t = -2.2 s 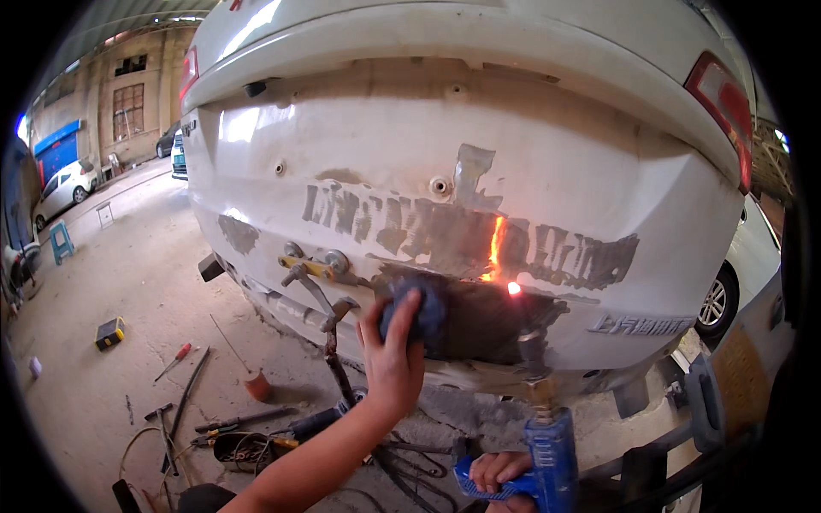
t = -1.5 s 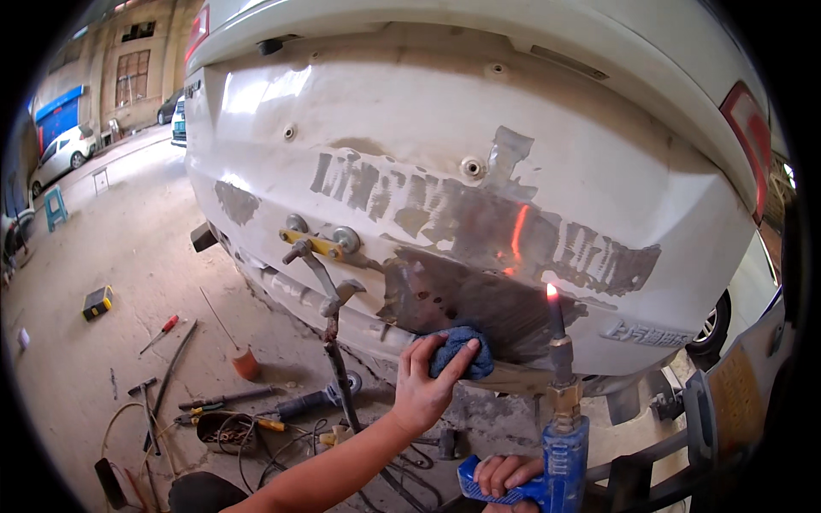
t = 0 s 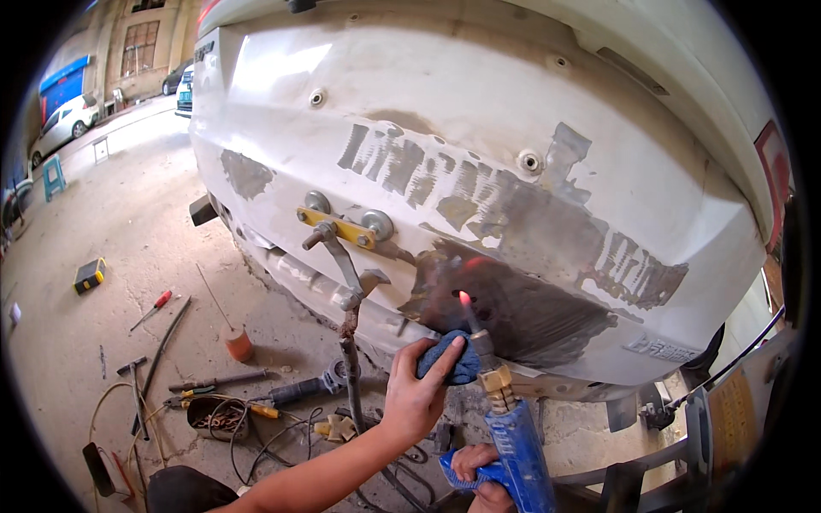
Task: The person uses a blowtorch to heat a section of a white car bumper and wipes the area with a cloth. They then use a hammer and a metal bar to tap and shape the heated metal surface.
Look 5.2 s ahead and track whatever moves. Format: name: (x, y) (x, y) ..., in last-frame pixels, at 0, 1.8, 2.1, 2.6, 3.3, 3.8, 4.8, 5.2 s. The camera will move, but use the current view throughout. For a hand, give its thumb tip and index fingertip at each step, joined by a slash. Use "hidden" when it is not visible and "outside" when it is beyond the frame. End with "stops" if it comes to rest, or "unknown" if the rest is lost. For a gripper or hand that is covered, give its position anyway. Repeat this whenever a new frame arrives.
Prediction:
blue cloth: (452, 358) (446, 384) (445, 380) (437, 310) (450, 264) (464, 291) (538, 328) (468, 367)
blue pistol-grip heating torch: (514, 433) (503, 406) (501, 406) (558, 441) (566, 450) (574, 459) (584, 471) (556, 462)
left hand: (437, 381)/(460, 342) (431, 405)/(447, 367) (426, 400)/(444, 366) (420, 340)/(432, 289) (441, 303)/(442, 241) (453, 322)/(471, 276) (509, 338)/(561, 320) (436, 384)/(488, 365)
right hand: (478, 489)/(472, 463) (474, 464)/(468, 443) (476, 464)/(470, 443) (514, 503)/(508, 473) (521, 512)/(519, 481) outside/(528, 488) outside/(546, 497) outside/(522, 490)

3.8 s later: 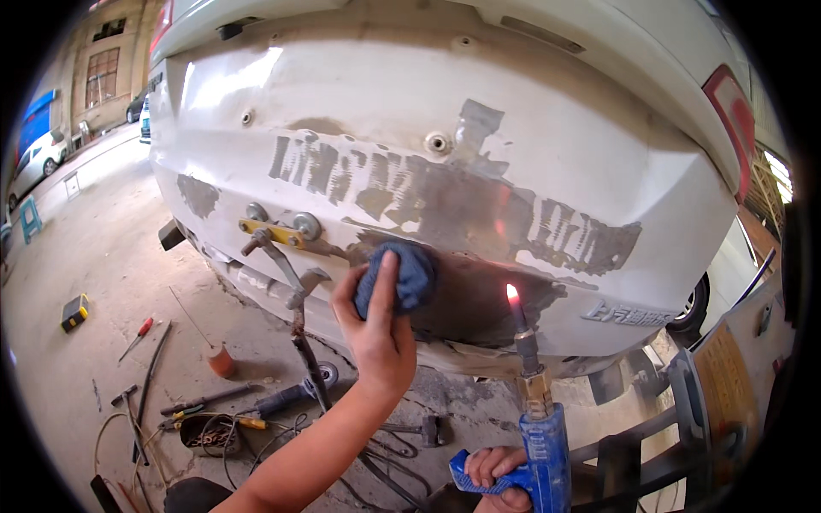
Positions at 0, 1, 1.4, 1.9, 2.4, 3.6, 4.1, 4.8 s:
blue cloth: (398, 278) (478, 306) (422, 354) (415, 352) (411, 354) (416, 354) (444, 342) (452, 287)
blue pistol-grip heating torch: (544, 436) (561, 447) (531, 440) (519, 430) (502, 423) (510, 419) (544, 437) (556, 436)
left hand: (394, 311)/(400, 263) (452, 320)/(500, 295) (394, 374)/(440, 349) (387, 370)/(431, 343) (386, 372)/(422, 345) (389, 369)/(407, 347) (419, 352)/(459, 331) (419, 314)/(462, 274)
right hand: (506, 499)/(499, 470) (532, 503)/(523, 477) (507, 497)/(501, 473) (507, 463)/(486, 468) (485, 467)/(476, 459) (487, 471)/(483, 453) (513, 486)/(507, 465) (523, 487)/(518, 465)

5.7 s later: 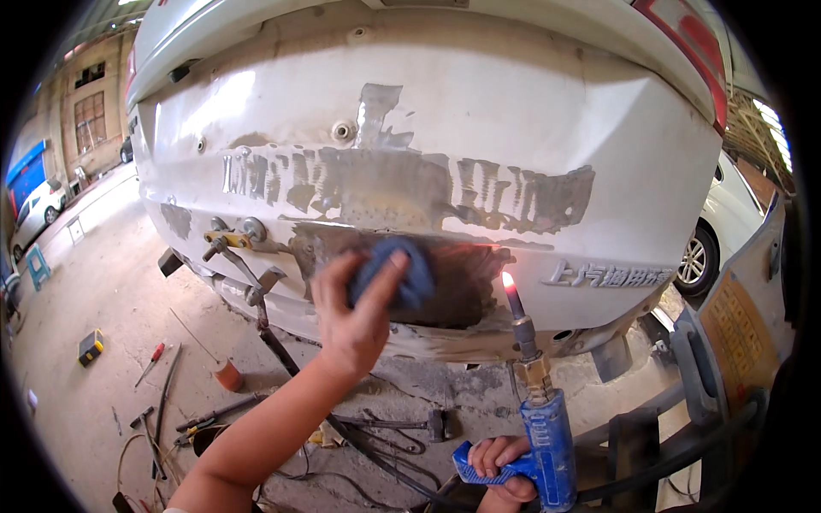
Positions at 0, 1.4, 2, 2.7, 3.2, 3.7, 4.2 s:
blue cloth: (394, 273) (369, 317) (371, 316) (372, 316) (433, 281) (439, 302) (426, 332)
blue pistol-grip heating torch: (546, 425) (499, 407) (497, 406) (500, 399) (537, 423) stops
left hand: (381, 296)/(403, 259) (346, 341)/(372, 302) (351, 329)/(370, 305) (356, 332)/(373, 304) (411, 298)/(441, 259) (415, 316)/(448, 288) (400, 341)/(437, 322)
right hand: (511, 483)/(503, 459) (477, 464)/(470, 447) (476, 463)/(471, 444) (473, 458)/(468, 440) (499, 478)/(493, 455) stops

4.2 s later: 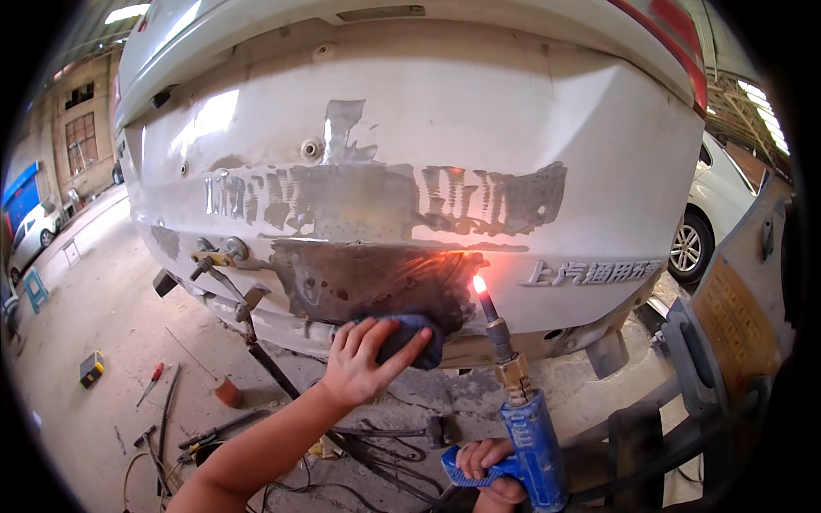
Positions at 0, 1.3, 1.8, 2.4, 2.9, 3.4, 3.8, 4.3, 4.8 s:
blue cloth: (409, 340) (369, 298) (355, 358) (347, 386) (350, 384) (355, 387) (358, 387) (334, 298) (360, 291)
blue pistol-grip heating torch: (527, 425) (527, 423) (461, 422) (440, 410) (451, 412) (448, 410) (449, 412) (489, 422) (498, 424)
left hand: (385, 351)/(419, 330) (352, 315)/(379, 285) (342, 379)/(352, 339) (341, 397)/(341, 363) (342, 397)/(345, 362) (344, 400)/(350, 365) (347, 402)/(356, 365) (327, 326)/(326, 283) (352, 320)/(358, 285)
right hand: (494, 484)/(488, 460) (492, 484)/(483, 462) (446, 481)/(439, 461) (426, 462)/(424, 447) (434, 467)/(433, 449) (432, 463)/(434, 448) (436, 466)/(435, 449) (461, 480)/(453, 457) (467, 480)/(458, 457)

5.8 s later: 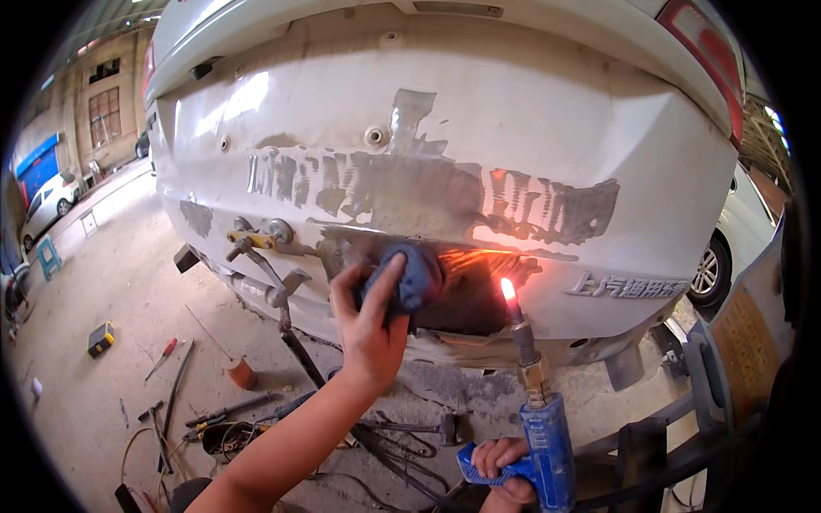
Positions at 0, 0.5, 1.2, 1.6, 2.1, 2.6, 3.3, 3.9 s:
blue cloth: (404, 278) (411, 287) (426, 333) (425, 328) (414, 332) (417, 321) (407, 370) (408, 376)
blue pistol-grip heating torch: (544, 427) (545, 428) (542, 427) (539, 429) (539, 424) (540, 425) (486, 409) (494, 415)
left hand: (391, 310)/(399, 263) (401, 316)/(408, 268) (407, 344)/(436, 319) (404, 340)/(437, 314) (392, 337)/(421, 314) (397, 337)/(427, 308) (384, 386)/(416, 355) (387, 393)/(417, 360)
right hand: (509, 483)/(502, 461) (509, 484)/(503, 461) (507, 483)/(501, 459) (504, 483)/(500, 459) (505, 487)/(496, 459) (503, 487)/(496, 459) (460, 467)/(457, 447) (468, 468)/(468, 451)

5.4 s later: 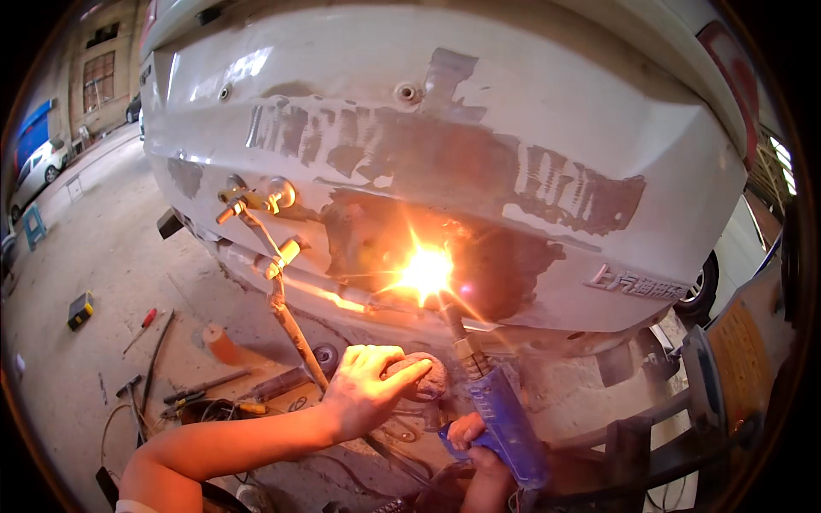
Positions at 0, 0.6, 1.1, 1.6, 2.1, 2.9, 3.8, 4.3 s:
blue cloth: (418, 378) (429, 314) (422, 289) (435, 235) (458, 241) (472, 319) (408, 227) (455, 240)
blue pistol-grip heating torch: (495, 399) (545, 435) (558, 434) (564, 434) (569, 434) stops
left hand: (400, 385)/(426, 364) (399, 327)/(439, 304) (403, 306)/(439, 274) (435, 261)/(482, 232) (443, 267)/(493, 247) (453, 334)/(505, 335) (390, 251)/(431, 217) (434, 258)/(490, 236)
right hand: (463, 454)/(469, 431) (507, 488)/(512, 461) (511, 485)/(515, 455) (515, 489)/(518, 456) (517, 493)/(521, 460) (523, 486)/(528, 452) stops

